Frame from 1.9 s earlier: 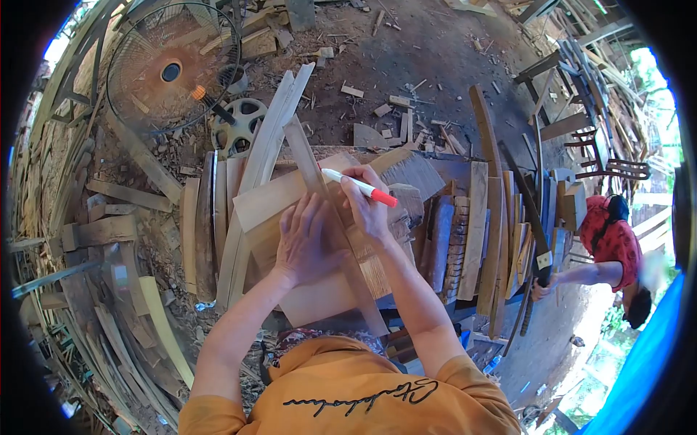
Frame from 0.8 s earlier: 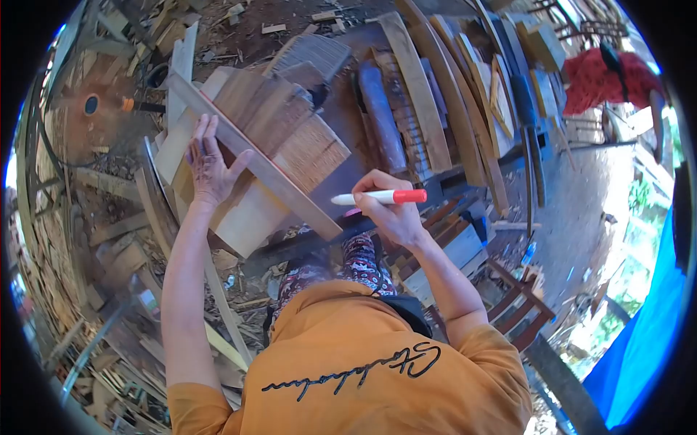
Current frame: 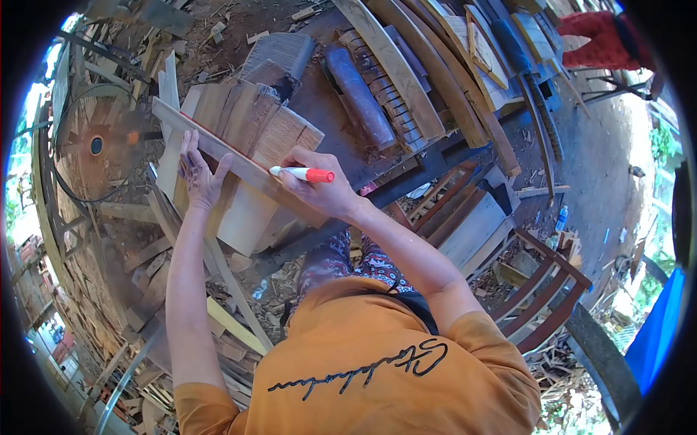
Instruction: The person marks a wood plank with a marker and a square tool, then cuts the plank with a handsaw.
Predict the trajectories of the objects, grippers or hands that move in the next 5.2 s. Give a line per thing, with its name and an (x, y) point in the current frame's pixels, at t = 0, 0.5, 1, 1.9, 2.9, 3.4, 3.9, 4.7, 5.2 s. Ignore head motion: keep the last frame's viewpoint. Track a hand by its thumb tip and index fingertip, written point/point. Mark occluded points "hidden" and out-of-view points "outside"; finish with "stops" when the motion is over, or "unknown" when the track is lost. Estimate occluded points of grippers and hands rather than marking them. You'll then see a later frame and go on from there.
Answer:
white marker pen: (301, 173) (387, 209) (388, 231) (333, 234) (320, 211) (373, 174) (368, 135) (413, 121) (530, 57)
red marker cap: (319, 175) (417, 220) (405, 235) (383, 212) (373, 185) (368, 171) (339, 172) (370, 154) (452, 97)
wooden straightedge strip: (235, 163) (236, 160) (240, 192) (183, 249) hidden hidden hidden hidden hidden
left hand: (231, 156)/(193, 131) (233, 150)/(194, 138) (239, 187)/(212, 183) (181, 250)/(173, 237) (278, 246)/(267, 226) (337, 199)/(327, 203) (318, 208)/(313, 195) (383, 188)/(369, 174) (372, 207)/(362, 185)
right hand: (284, 176)/(289, 171) (364, 214)/(362, 205) (369, 251)/(365, 238) (302, 266)/(301, 249) (298, 227)/(303, 220) (357, 188)/(372, 178) (364, 95)/(348, 137) (407, 101)/(394, 144) (532, 64)/(536, 61)

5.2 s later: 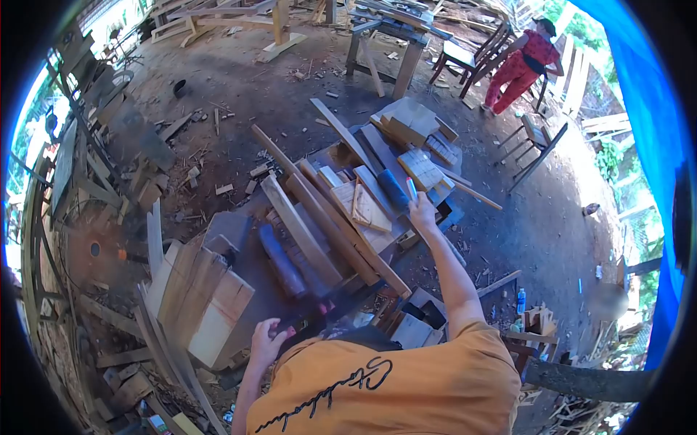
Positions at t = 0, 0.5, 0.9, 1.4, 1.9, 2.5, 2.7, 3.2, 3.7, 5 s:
white marker pen: (413, 191) (400, 166) (404, 170) stops
red marker cap: (337, 254) (385, 210) (415, 182) stops
blue-handled handsaw: (389, 185) (389, 185) (378, 174) (268, 267) (184, 289) (176, 286) (170, 273) stops
left hand: (286, 335)/(278, 321) (282, 345)/(273, 333) (286, 335)/(279, 323) (255, 301)/(251, 293) (154, 267)/(153, 268) (160, 258)/(167, 267) (160, 258)/(168, 267) (157, 256)/(167, 268) (159, 259)/(166, 267) (163, 256)/(168, 266)
right hand: (409, 201)/(414, 196) (394, 183)/(405, 173) (377, 193)/(385, 186) (283, 286)/(289, 279) (200, 303)/(202, 290) (189, 301)/(190, 288) (185, 290)/(185, 277) (183, 289)/(184, 279) (185, 294)/(186, 284) (178, 285)/(182, 278)

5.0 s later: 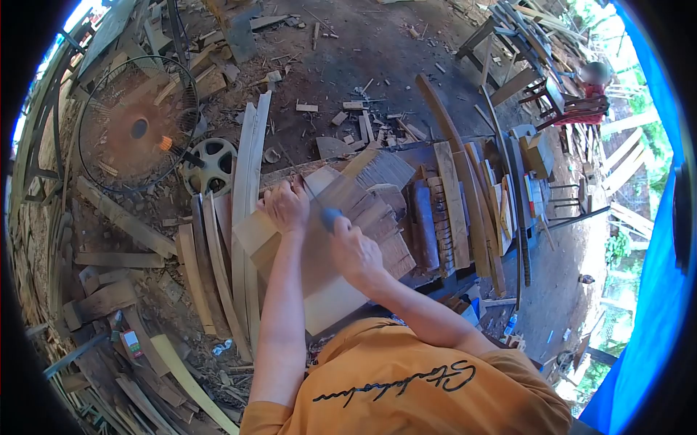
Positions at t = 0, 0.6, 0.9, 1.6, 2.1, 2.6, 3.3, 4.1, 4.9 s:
blue-handled handsaw: (326, 212) (324, 207) (335, 221) (324, 205) (334, 219) (324, 214) (332, 220) (360, 237) (348, 245)
right hand: (335, 233)/(343, 225) (335, 233)/(345, 226) (347, 246)/(351, 234) (337, 231)/(341, 219) (345, 243)/(350, 231) (338, 238)/(345, 226) (339, 240)/(347, 230) (368, 262)/(381, 254) (360, 271)/(373, 264)

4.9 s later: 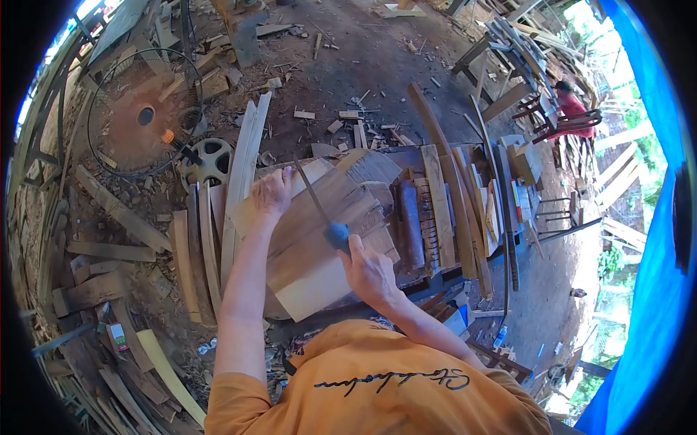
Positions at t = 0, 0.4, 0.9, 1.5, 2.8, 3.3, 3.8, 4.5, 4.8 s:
wide striped wood plank: (310, 237) (312, 236) (320, 241) (318, 237) (360, 269) (370, 284) (379, 286) (384, 296) (380, 301)
blue-handled handsaw: (332, 226) (334, 226) (399, 171) (407, 180) (405, 182) (470, 213) (540, 262) (515, 272) (521, 278)
thick wood slab with dark bark edge: (378, 197) (378, 197) (378, 197) (380, 215) (357, 208) (409, 222) (494, 218) (494, 212) (498, 213)
left hand: (288, 168)/(282, 181) (288, 168)/(283, 180) (291, 169)/(283, 179) (298, 176)/(275, 185) (350, 265)/(327, 259) (359, 289)/(342, 279) (370, 292)/(346, 287) (379, 301)/(350, 293) (374, 299)/(349, 292)
right hand: (343, 252)/(356, 245) (343, 252)/(356, 247) (392, 210)/(407, 198) (386, 200)/(396, 186) (386, 203)/(385, 204) (448, 225)/(445, 225) (526, 254)/(521, 253) (511, 257)/(504, 258) (513, 270)/(505, 270)

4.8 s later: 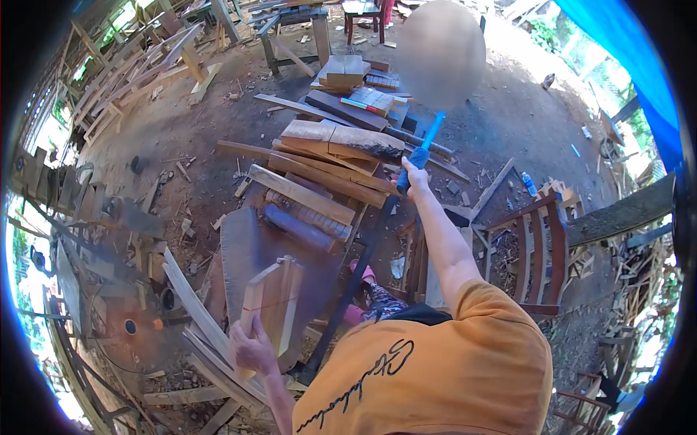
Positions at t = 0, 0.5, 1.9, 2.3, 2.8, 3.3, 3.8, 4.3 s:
wide striped wood plank: (269, 312) (256, 321) (239, 307) (240, 308) (237, 308) (234, 305) (235, 310) (236, 311)
blue-handled handsaw: (423, 151) (426, 181) (259, 291) (239, 289) (245, 292) (253, 291) (225, 287) (251, 294)
left hand: (255, 316)/(241, 324) (245, 314)/(233, 322) (223, 291)/(219, 299) (225, 292)/(219, 299) (221, 290)/(217, 298) (215, 288)/(211, 296) (220, 290)/(216, 299) (222, 291)/(217, 299)
right hand: (403, 157)/(403, 164) (409, 195)/(416, 198) (284, 301)/(283, 290) (268, 300)/(265, 287) (274, 301)/(271, 290) (273, 300)/(271, 286) (256, 294)/(252, 283) (273, 297)/(270, 288)

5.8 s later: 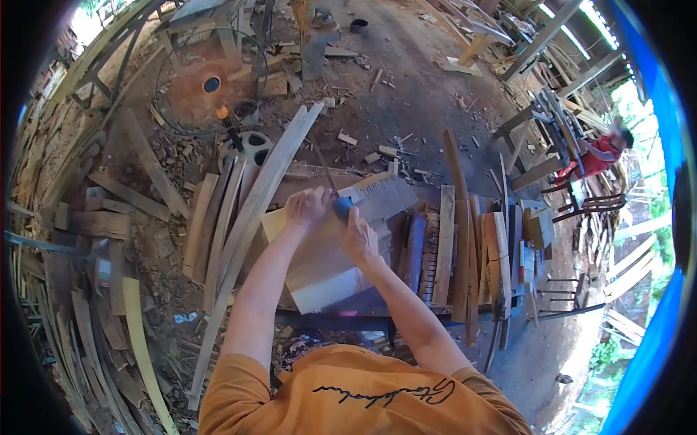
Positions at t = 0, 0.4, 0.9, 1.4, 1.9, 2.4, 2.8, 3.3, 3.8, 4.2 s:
blue-handled handsaw: (339, 199) (351, 193) (345, 224) (343, 229) (333, 211) (332, 207) (335, 209) (338, 215) (331, 202) (331, 205)
right hand: (340, 221)/(351, 217) (348, 218)/(359, 211) (349, 247)/(359, 239) (352, 250)/(358, 239) (347, 239)/(352, 226) (343, 230)/(348, 221) (343, 232)/(349, 222) (346, 237)/(351, 229) (341, 226)/(345, 217) (341, 230)/(347, 222)

